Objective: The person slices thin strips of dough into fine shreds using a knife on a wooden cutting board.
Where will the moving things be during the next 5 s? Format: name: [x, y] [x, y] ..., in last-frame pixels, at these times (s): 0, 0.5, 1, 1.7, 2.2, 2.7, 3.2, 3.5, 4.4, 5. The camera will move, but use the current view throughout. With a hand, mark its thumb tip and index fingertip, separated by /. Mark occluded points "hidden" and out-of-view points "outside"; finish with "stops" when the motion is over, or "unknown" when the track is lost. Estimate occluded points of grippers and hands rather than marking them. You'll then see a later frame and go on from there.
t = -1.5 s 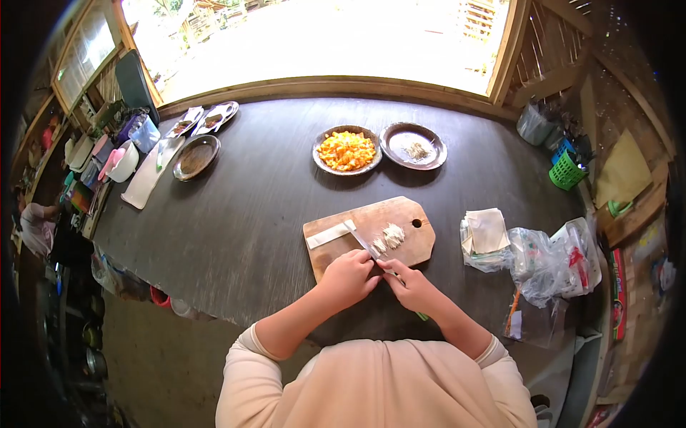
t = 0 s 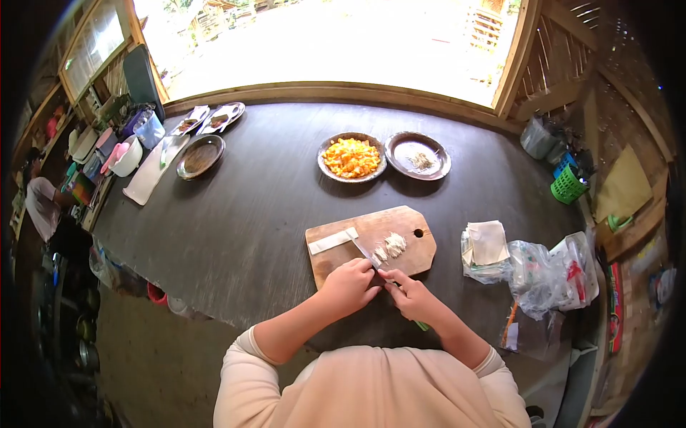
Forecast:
right hand: [388, 285]/[382, 275] [386, 283]/[380, 270] [384, 279]/[377, 264] [385, 283]/[378, 272] [386, 286]/[380, 275] [385, 286]/[378, 275] [384, 282]/[376, 268] [386, 286]/[379, 276] [386, 287]/[379, 276] [382, 278]/[374, 261]

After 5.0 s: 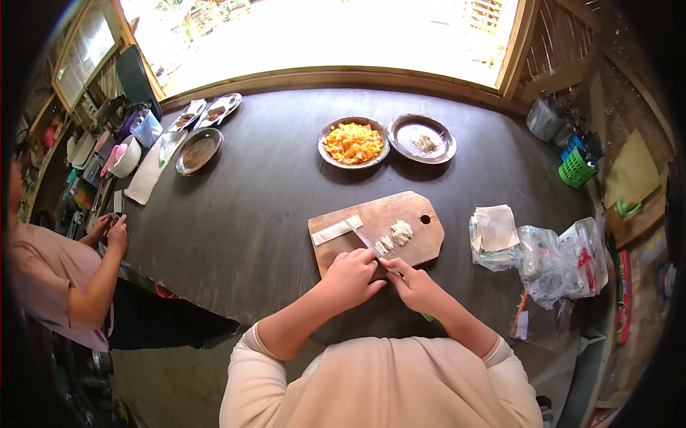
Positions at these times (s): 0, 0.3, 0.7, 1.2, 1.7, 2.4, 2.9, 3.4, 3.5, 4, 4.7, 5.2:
right hand: [388, 268]/[380, 251] [394, 277]/[384, 265] [395, 277]/[385, 265] [394, 279]/[385, 267] [393, 277]/[385, 264] [395, 278]/[386, 264] [397, 281]/[387, 268] [392, 281]/[387, 263] [392, 280]/[388, 265] [391, 275]/[390, 266] stops

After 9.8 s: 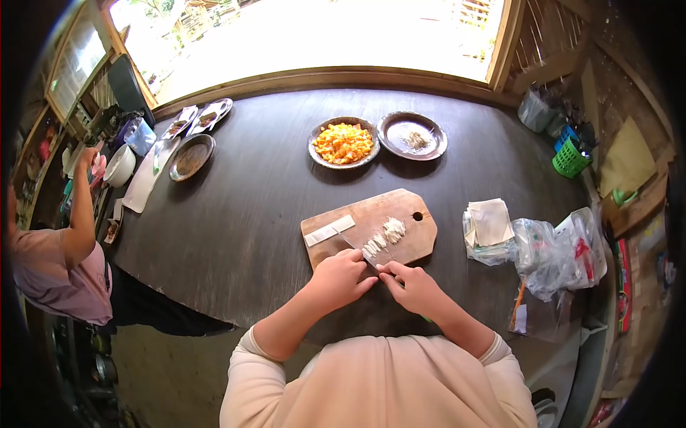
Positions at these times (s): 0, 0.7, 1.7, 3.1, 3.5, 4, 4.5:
green-handled knife: [375, 266] [376, 267] [388, 265] [392, 268] [388, 272] [400, 256] [395, 265]
left hand: [375, 278]/[365, 269] [374, 278]/[362, 270] [361, 256]/[357, 251] [337, 237]/[339, 234] [339, 238]/[338, 225] [339, 238]/[335, 219] [335, 234]/[334, 218]
right hand: [383, 273]/[380, 268] [383, 272]/[380, 268] [392, 268]/[385, 256] [401, 278]/[390, 257] [398, 282]/[385, 262] [407, 267]/[399, 246] [405, 275]/[393, 256]

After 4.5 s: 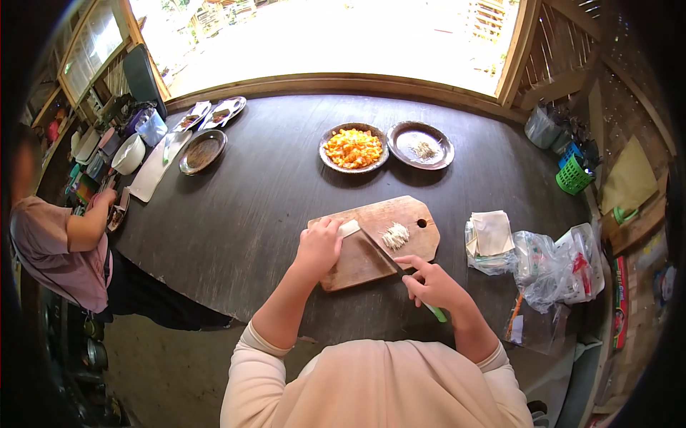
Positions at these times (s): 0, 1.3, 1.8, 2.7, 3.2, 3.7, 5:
green-handled knife: [398, 269] [425, 246] [420, 251] [410, 240] [404, 249] [407, 245] [409, 244]
left hand: [341, 235]/[341, 220] [345, 236]/[349, 221] [338, 229]/[346, 213] [341, 231]/[346, 218] [340, 229]/[346, 219] [343, 230]/[346, 222] [352, 242]/[351, 234]
right hand: [407, 279]/[396, 259] [431, 254]/[430, 240] [423, 260]/[420, 245] [415, 259]/[412, 246] [409, 262]/[406, 252] [412, 260]/[408, 251] [415, 258]/[413, 248]

